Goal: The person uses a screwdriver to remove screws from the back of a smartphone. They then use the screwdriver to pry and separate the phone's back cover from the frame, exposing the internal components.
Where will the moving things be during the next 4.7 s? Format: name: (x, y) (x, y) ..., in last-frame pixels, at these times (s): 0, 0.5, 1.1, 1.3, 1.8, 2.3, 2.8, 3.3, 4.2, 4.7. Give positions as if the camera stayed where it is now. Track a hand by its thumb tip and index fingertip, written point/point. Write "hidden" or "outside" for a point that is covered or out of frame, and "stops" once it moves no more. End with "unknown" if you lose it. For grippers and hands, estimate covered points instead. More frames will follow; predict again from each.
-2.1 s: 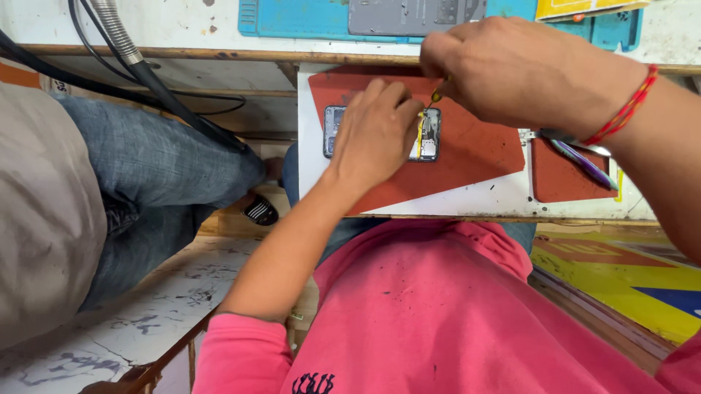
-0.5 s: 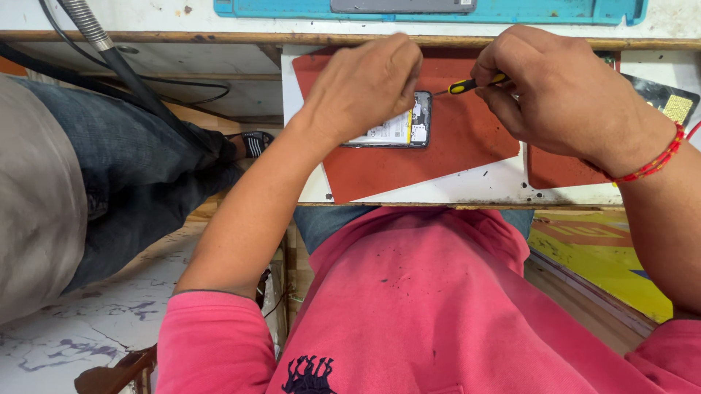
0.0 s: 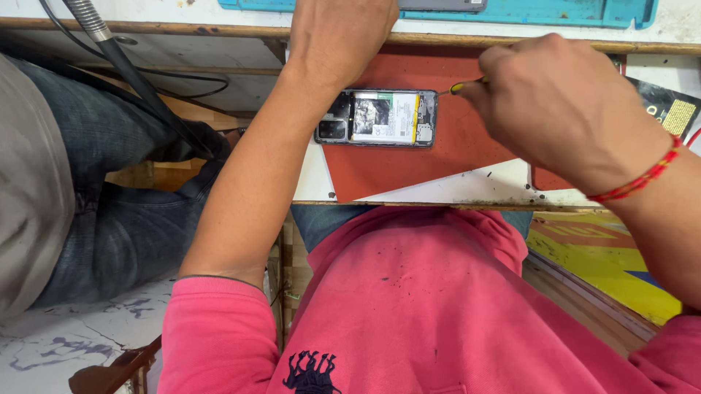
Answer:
yellow and black screwdriver: (469, 85) (454, 79) (452, 80) (456, 91) (469, 74) (465, 75) (513, 61) (532, 92) (508, 110) (488, 109)
opened smartphone: (376, 117) (376, 117) (382, 122) (385, 137) (387, 127) (386, 129) (380, 128) (381, 130) (382, 119) (382, 119)
right hand: (469, 89)/(496, 79) (460, 80)/(480, 56) (457, 84)/(465, 65) (455, 91)/(457, 80) (470, 84)/(469, 69) (472, 78)/(464, 67) (510, 68)/(529, 56) (538, 97)/(557, 91) (503, 112)/(520, 109) (491, 113)/(499, 106)

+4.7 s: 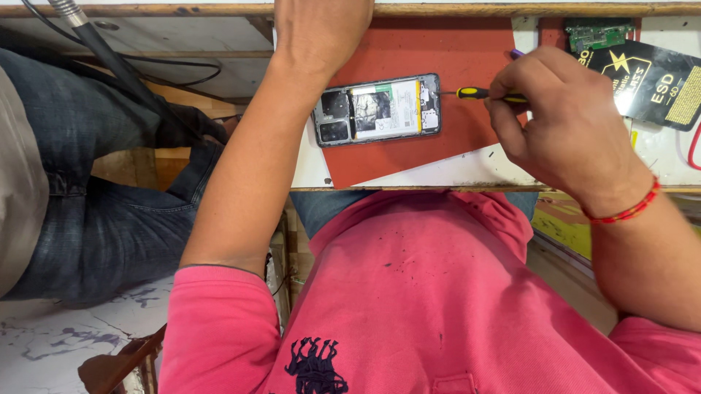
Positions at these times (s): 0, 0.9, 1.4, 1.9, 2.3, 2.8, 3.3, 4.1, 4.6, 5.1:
yellow and black screwdriver: (489, 94) (447, 87) (462, 76) (464, 75) (458, 74) (469, 60) (455, 77) (511, 47) (513, 72) (498, 92)
right hand: (492, 98)/(500, 91) (469, 93)/(465, 78) (469, 88)/(467, 74) (458, 91)/(473, 64) (451, 88)/(465, 65) (449, 84)/(474, 37) (471, 74)/(468, 63) (510, 54)/(524, 39) (519, 74)/(535, 68) (499, 93)/(511, 82)

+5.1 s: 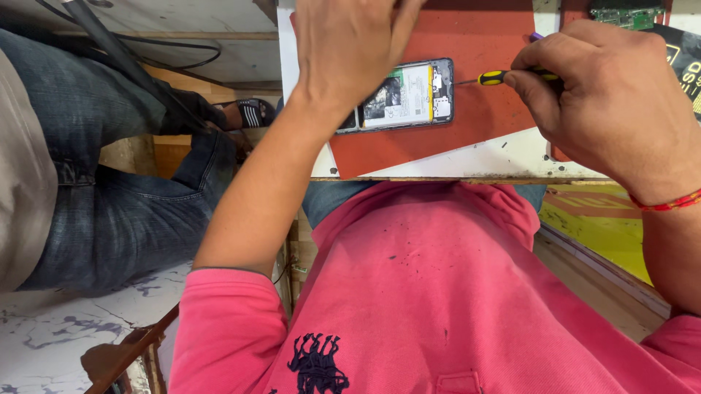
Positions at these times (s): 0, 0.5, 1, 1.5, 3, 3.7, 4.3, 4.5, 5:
yellow and black screwdriver: (513, 77) (496, 77) (480, 77) (465, 77) (486, 56) (515, 84) hidden hidden hidden
opened smartphone: (390, 96) (380, 94) (387, 96) (387, 96) (386, 92) (387, 90) (385, 89) (387, 87) (386, 111)
right hand: (514, 78)/(526, 67) (482, 82)/(484, 65) (484, 71)/(481, 54) (468, 81)/(488, 56) (488, 75)/(497, 44) (518, 85)/(530, 75) (499, 107)/(513, 92) (503, 105)/(499, 88) (474, 108)/(471, 95)

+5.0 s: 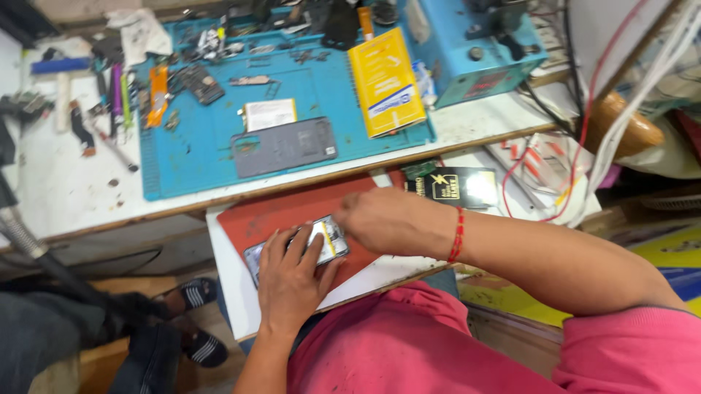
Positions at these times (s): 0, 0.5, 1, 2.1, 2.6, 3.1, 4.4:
opened smartphone: (297, 251) (294, 250) (290, 242) stops
left hand: (339, 261)/(319, 237) (338, 260)/(316, 237) (333, 251)/(315, 235) stops
right hand: (357, 231)/(352, 223) (350, 227)/(344, 219) (355, 221)/(352, 208) (348, 230)/(354, 217) (337, 231)/(358, 214) (345, 226)/(343, 214) (345, 226)/(350, 216)

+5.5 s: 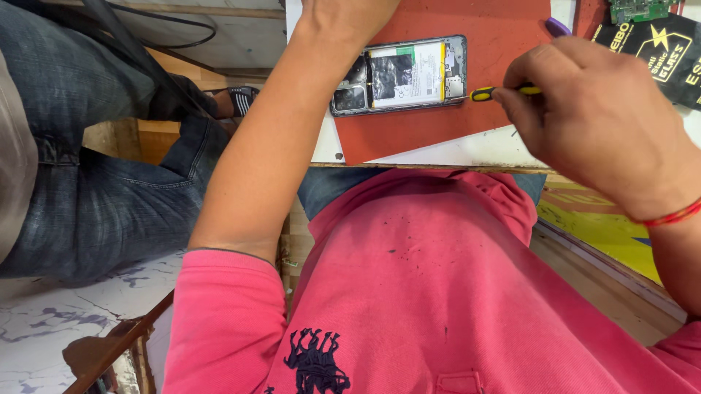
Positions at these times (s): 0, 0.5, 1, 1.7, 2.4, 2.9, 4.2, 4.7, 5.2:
yellow and black screwdriver: (504, 93) (482, 96) (460, 99) (481, 92) (466, 97) (516, 81) (471, 116) hidden hidden
opened smartphone: (398, 76) (398, 76) (398, 76) (396, 77) (394, 77) (391, 78) (403, 97) (403, 97) (388, 94)
right hand: (499, 97)/(525, 88) (495, 121)/(495, 105) (493, 102)/(490, 83) (487, 96)/(492, 62) (483, 93)/(484, 67) (514, 93)/(537, 61) (492, 132)/(500, 129) (486, 123)/(491, 108) (473, 111)/(467, 94)

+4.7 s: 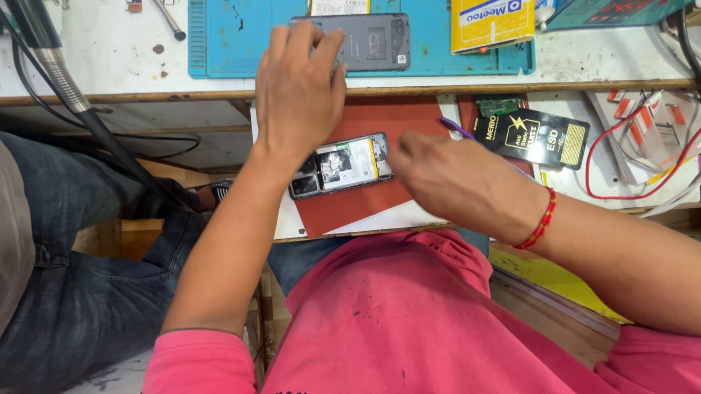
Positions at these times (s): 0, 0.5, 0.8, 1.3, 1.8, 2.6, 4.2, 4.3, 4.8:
yellow and black screwdriver: hidden hidden hidden hidden hidden (378, 164) (466, 152) stops
opened smartphone: (340, 165) (329, 159) (328, 163) (331, 162) (327, 160) (324, 156) (333, 152) stops
left hand: (339, 70)/(338, 43) (374, 177)/(363, 147) (375, 182)/(365, 150) (372, 181)/(365, 149) (371, 178)/(361, 149) (373, 176)/(361, 146) (382, 161)/(376, 157) (381, 159)/(375, 155) (361, 111)/(360, 106)
right hand: (410, 172)/(413, 160) (397, 165)/(390, 152) (396, 166)/(389, 151) (391, 163)/(390, 144) (397, 165)/(388, 150) (406, 161)/(402, 151) (471, 157)/(481, 153) stops

